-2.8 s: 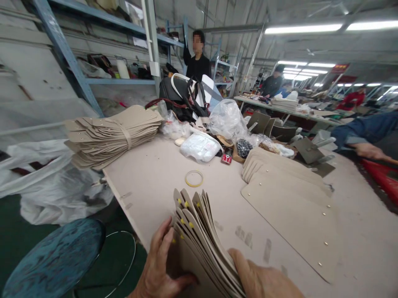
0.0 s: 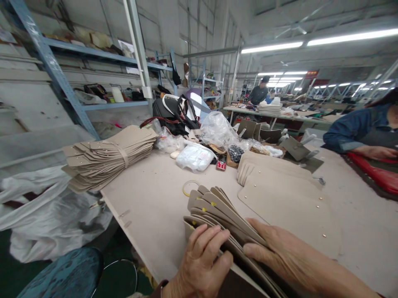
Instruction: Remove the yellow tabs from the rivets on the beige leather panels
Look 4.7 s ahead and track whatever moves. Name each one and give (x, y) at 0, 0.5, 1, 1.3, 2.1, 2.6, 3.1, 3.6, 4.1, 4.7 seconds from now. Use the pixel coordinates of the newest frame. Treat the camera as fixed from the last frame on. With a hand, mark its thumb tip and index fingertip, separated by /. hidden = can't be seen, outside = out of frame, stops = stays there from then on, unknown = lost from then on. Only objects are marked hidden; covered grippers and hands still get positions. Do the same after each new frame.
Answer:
stack of beige panels with yellow tabs: (227, 240) (232, 234) (229, 228) (225, 227) (224, 228) (228, 226) (228, 226) (226, 223) (227, 226) (226, 230)
left hand: (222, 253)/(231, 253) (229, 249)/(236, 236) (227, 245)/(238, 231) (229, 246)/(238, 241) (229, 244)/(236, 236) (229, 242)/(233, 236) (239, 252)/(233, 230) (229, 238)/(231, 239) (241, 254)/(234, 225) (231, 240)/(239, 219)

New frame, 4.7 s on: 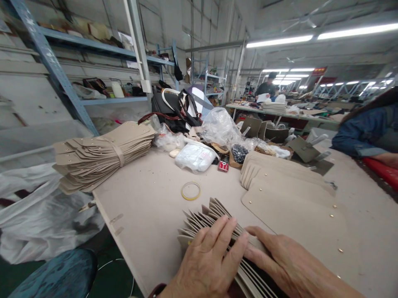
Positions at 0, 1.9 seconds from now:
stack of beige panels with yellow tabs: (230, 248) (264, 275)
left hand: (236, 263)/(246, 237) (228, 254)/(264, 233)

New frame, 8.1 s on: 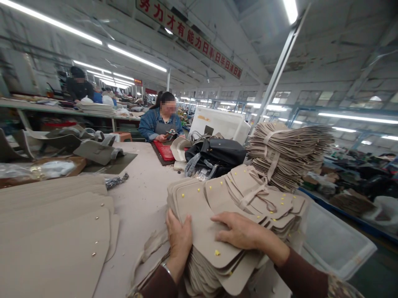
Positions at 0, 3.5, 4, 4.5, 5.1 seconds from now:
stack of beige panels with yellow tabs: (205, 223) (208, 210) stops
stack of beige panels with bare rivets: (53, 232) (53, 232) (53, 232) (53, 232) outside
left hand: (185, 214)/(171, 207) (126, 208)/(131, 209) unknown

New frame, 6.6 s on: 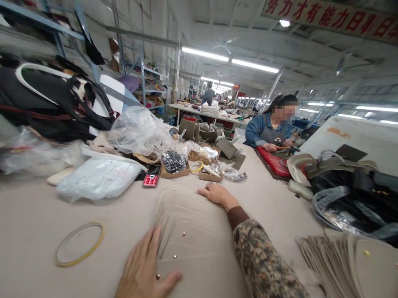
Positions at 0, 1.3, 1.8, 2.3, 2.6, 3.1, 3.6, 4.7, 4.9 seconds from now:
stack of beige panels with bare rivets: (199, 248) (200, 254) outside stops
thin yellow tape roll: (80, 243) (80, 243) (106, 245) outside outside outside outside outside outside
left hand: (166, 269)/(157, 231) (145, 262)/(140, 235) (83, 287)/(91, 285) unknown

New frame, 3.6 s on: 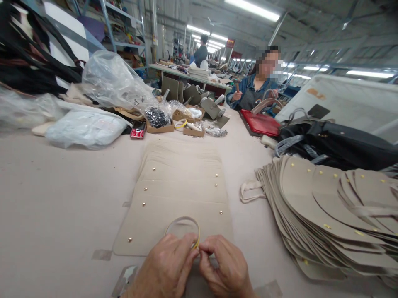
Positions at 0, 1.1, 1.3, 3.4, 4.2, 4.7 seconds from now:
thin yellow tape roll: (183, 233) (191, 223) (191, 224) (200, 221) (192, 220) (193, 220)
small yellow tape tab: hidden (222, 241) (220, 240) hidden (214, 238) (214, 238)
left hand: (190, 251)/(199, 248) (202, 241)/(204, 246) (202, 243)/(203, 247) (210, 244)/(213, 255) (202, 239)/(205, 240) (201, 237)/(205, 241)
right hand: (209, 250)/(200, 256) (223, 242)/(224, 251) (222, 242)/(222, 251) (217, 234)/(217, 241) (222, 219)/(223, 220) (225, 221)/(222, 224)

